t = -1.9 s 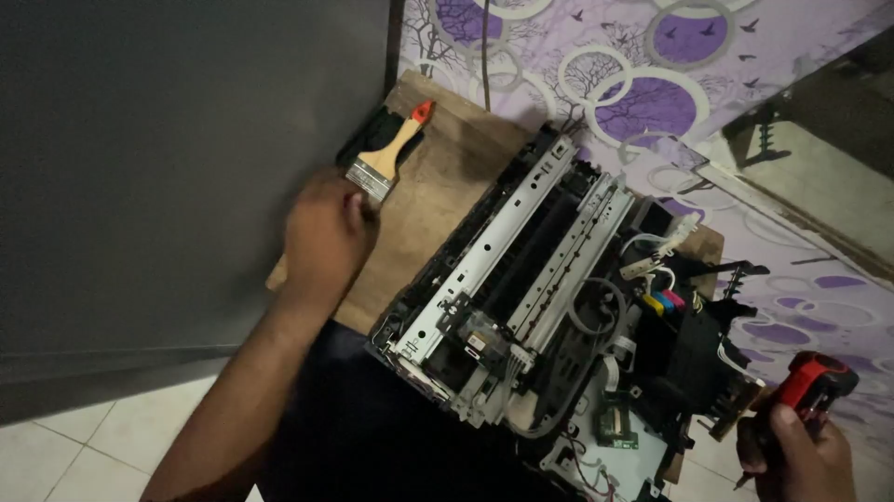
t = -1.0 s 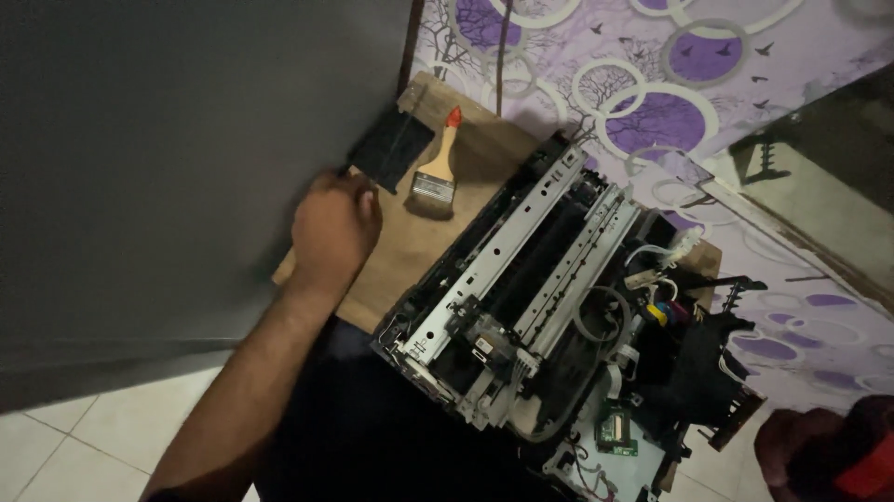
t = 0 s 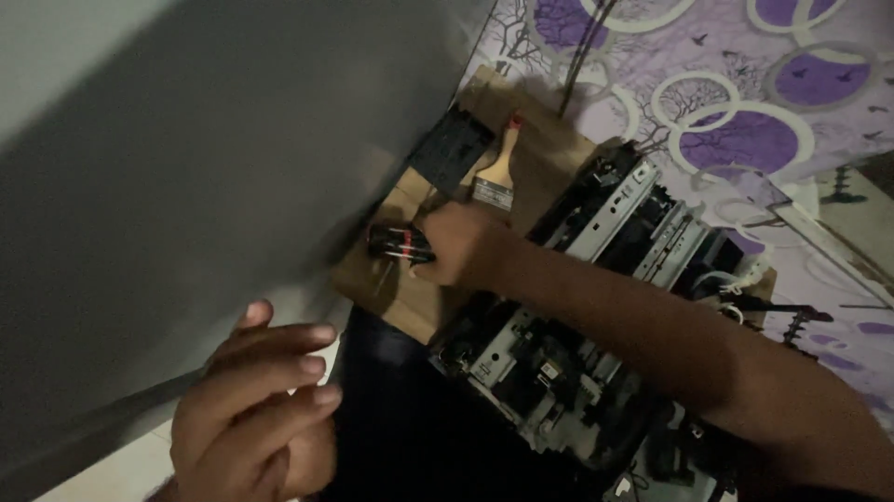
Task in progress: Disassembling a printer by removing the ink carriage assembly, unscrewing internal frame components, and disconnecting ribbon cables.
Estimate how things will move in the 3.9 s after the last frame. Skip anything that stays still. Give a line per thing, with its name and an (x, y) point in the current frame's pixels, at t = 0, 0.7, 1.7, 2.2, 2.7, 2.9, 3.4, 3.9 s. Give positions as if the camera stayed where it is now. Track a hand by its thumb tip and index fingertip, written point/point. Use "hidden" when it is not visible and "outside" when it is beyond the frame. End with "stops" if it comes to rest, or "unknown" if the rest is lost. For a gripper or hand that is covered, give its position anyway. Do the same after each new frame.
black and red multi-bit screwdriver: (408, 244) (428, 255) stops
left hand: (304, 433)/(334, 407) (439, 385)/(451, 356) (516, 404)/(540, 377) (568, 430)/(571, 398) (552, 426)/(555, 404) (551, 425)/(555, 404) (556, 424)/(551, 399) (564, 424)/(572, 398)
right hand: (420, 258)/(424, 234) outside outside/(741, 495) (635, 490)/(647, 451) outside outside outside/(815, 499) (685, 497)/(677, 454)

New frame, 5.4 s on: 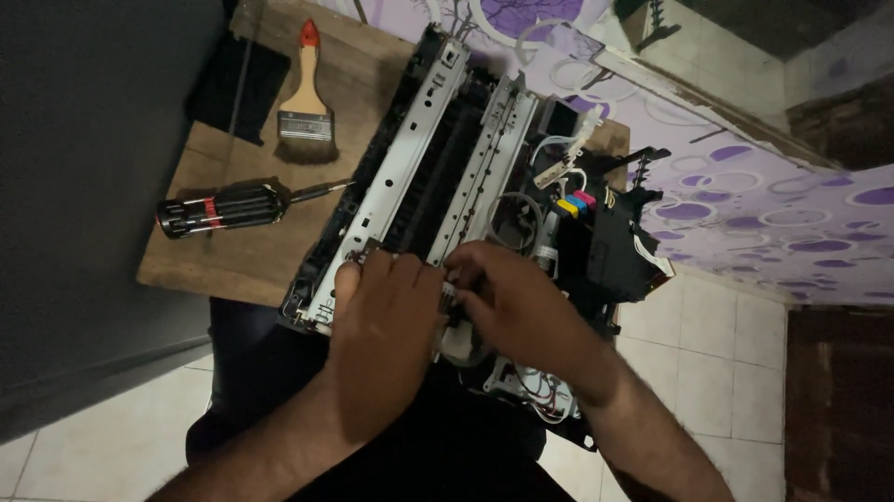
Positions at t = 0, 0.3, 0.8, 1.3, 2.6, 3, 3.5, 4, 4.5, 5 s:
gray cable with white connector: (461, 361) (461, 361) (461, 361) (461, 361) (458, 371) (458, 372) (463, 370) (479, 348) (488, 327) (488, 327)
left hand: (441, 305)/(443, 287) (425, 294)/(435, 287) (429, 296)/(435, 284) (433, 321)/(437, 285) (426, 422)/(430, 415) (421, 406)/(417, 408) (406, 417)/(413, 401) (403, 344)/(400, 341) (401, 334)/(408, 331) (389, 326)/(393, 333)
right hand: (467, 301)/(448, 270) (470, 303)/(444, 270) (467, 309)/(449, 273) (468, 319)/(445, 277) (480, 419)/(467, 406) (477, 415)/(469, 403) (499, 421)/(478, 395) (585, 287)/(579, 259) (531, 106)/(538, 109) (511, 95)/(510, 88)

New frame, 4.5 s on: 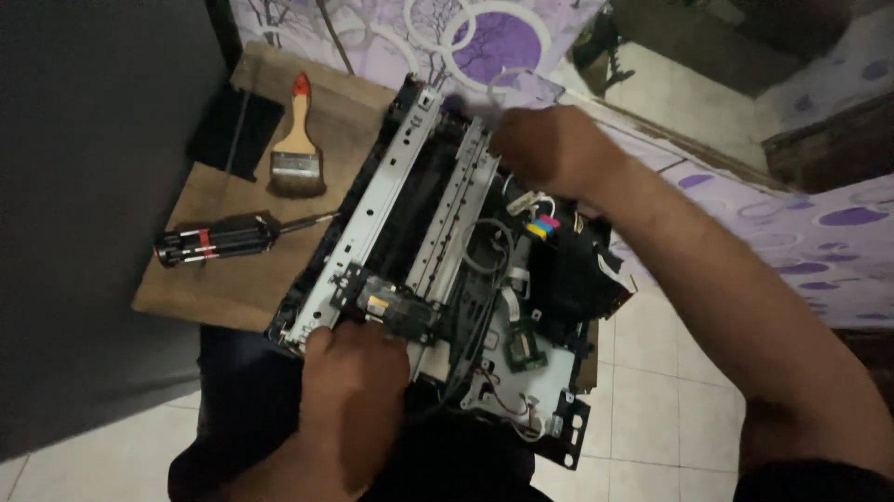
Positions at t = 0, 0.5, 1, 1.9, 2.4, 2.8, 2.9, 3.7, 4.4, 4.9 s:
thin black wire: (454, 216) (454, 216) (454, 216) (449, 219) (442, 218) (455, 241) (454, 246) (456, 246) (450, 283) (438, 272)
left hand: (390, 368)/(398, 364) (380, 361)/(384, 368) (385, 355)/(387, 365) (395, 361)/(393, 365) (385, 362)/(391, 358) (400, 384)/(406, 367) (403, 387)/(408, 369) (407, 370)/(413, 360) (391, 411)/(397, 410) (395, 419)/(408, 405)
right hand: (507, 153)/(513, 156) (490, 144)/(488, 138) (489, 144)/(492, 136) (472, 116)/(458, 113) (550, 153)/(551, 144) (593, 200)/(603, 189) (590, 214)/(609, 212) (581, 279)/(581, 282) (548, 196)/(549, 190) (556, 146)/(567, 142)

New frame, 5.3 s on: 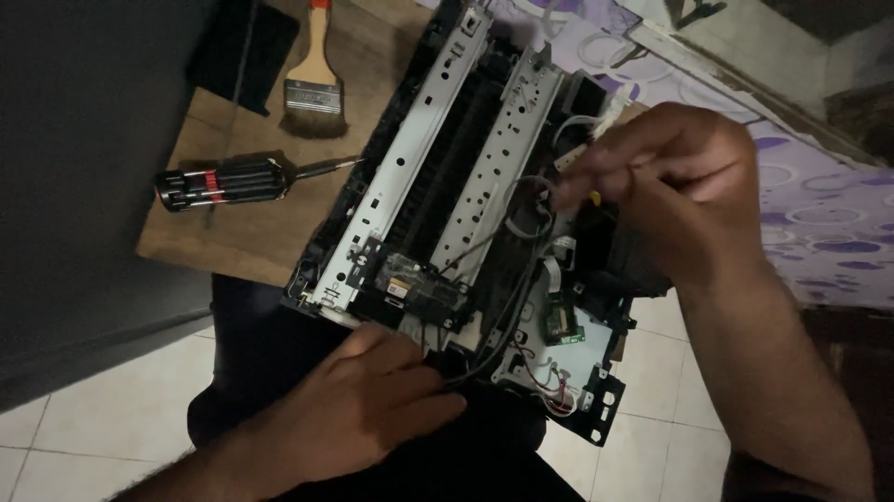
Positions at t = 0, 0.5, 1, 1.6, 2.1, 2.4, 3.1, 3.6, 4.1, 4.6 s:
thin black wire: (483, 243) (483, 214) (477, 268) (459, 330) (473, 278) (467, 314) (475, 290) (467, 298) (460, 307) (460, 292)
left hand: (427, 422)/(457, 402) (428, 465)/(429, 449) (419, 427)/(436, 401) (468, 416)/(472, 408) (459, 393)/(488, 370) (437, 348)/(444, 309) (477, 357)/(461, 263) (463, 329)/(448, 327) (469, 335)/(443, 331) (462, 336)/(454, 305)
right hand: (603, 179)/(610, 174) (546, 210)/(544, 175) (567, 249)/(561, 251) (491, 328)/(511, 305) (502, 256)/(513, 231) (493, 328)/(499, 303) (497, 310)/(500, 297) (483, 334)/(454, 311) (476, 306)/(470, 301) (473, 294)/(469, 292)

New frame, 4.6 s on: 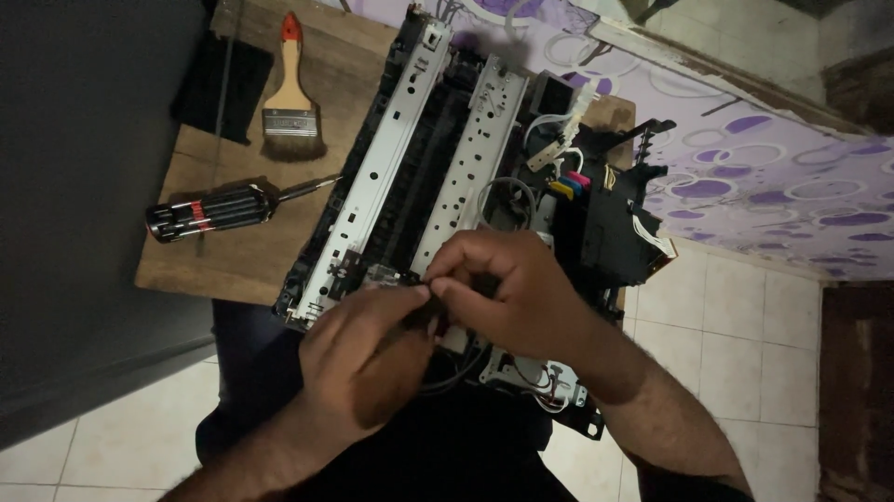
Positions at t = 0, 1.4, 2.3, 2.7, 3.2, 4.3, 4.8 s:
thin black wire: (429, 290) (436, 280) (449, 271) (438, 273) (421, 275) (428, 281) (429, 284)
left hand: (435, 333)/(421, 302) (359, 383)/(359, 376) (358, 443)/(369, 447) (418, 414)/(382, 402) (411, 304)/(423, 256) (427, 288)/(397, 196) (422, 300)/(429, 274)
right hand: (443, 292)/(439, 290) (478, 258)/(479, 242) (483, 257)/(489, 245) (458, 316)/(481, 304) (441, 317)/(449, 298) (442, 291)/(434, 281) (439, 284)/(443, 280)

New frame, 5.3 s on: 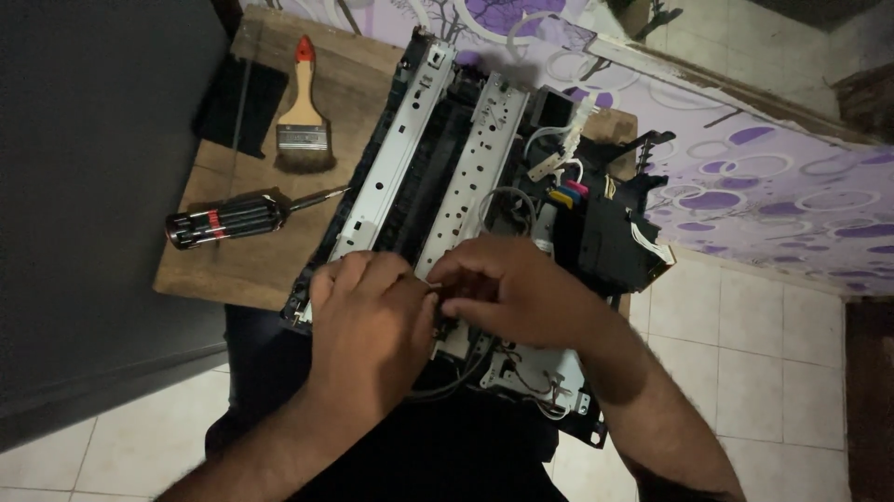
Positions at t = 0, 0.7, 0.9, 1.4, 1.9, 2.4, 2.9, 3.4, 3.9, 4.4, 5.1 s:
black carriage assembly with clear cover: (402, 290) (402, 290) (402, 290) (402, 290) (402, 290) (393, 292) (390, 297) (388, 312) (388, 315) (392, 320) (396, 315)
thin black wire: (436, 290) (444, 285) (446, 284) (449, 267) (440, 247) (440, 247) (440, 247) (445, 261) (443, 259) (450, 263) hidden
left hand: (430, 300)/(425, 296) (445, 300)/(446, 299) (441, 314)/(444, 304) (413, 368)/(430, 358) (398, 385)/(424, 354) (351, 286)/(352, 260) (353, 275)/(355, 263) (340, 285)/(341, 274) (337, 273)/(337, 280) (344, 280)/(340, 290) (356, 286)/(355, 267)
right hand: (456, 313)/(437, 288) (458, 277)/(432, 280) (460, 275)/(440, 254) (469, 255)/(458, 245) (458, 254)/(453, 215) (464, 357)/(446, 286) (448, 349)/(430, 293) (441, 367)/(431, 290) (442, 359)/(432, 291) (447, 365)/(446, 282) (444, 367)/(443, 278)

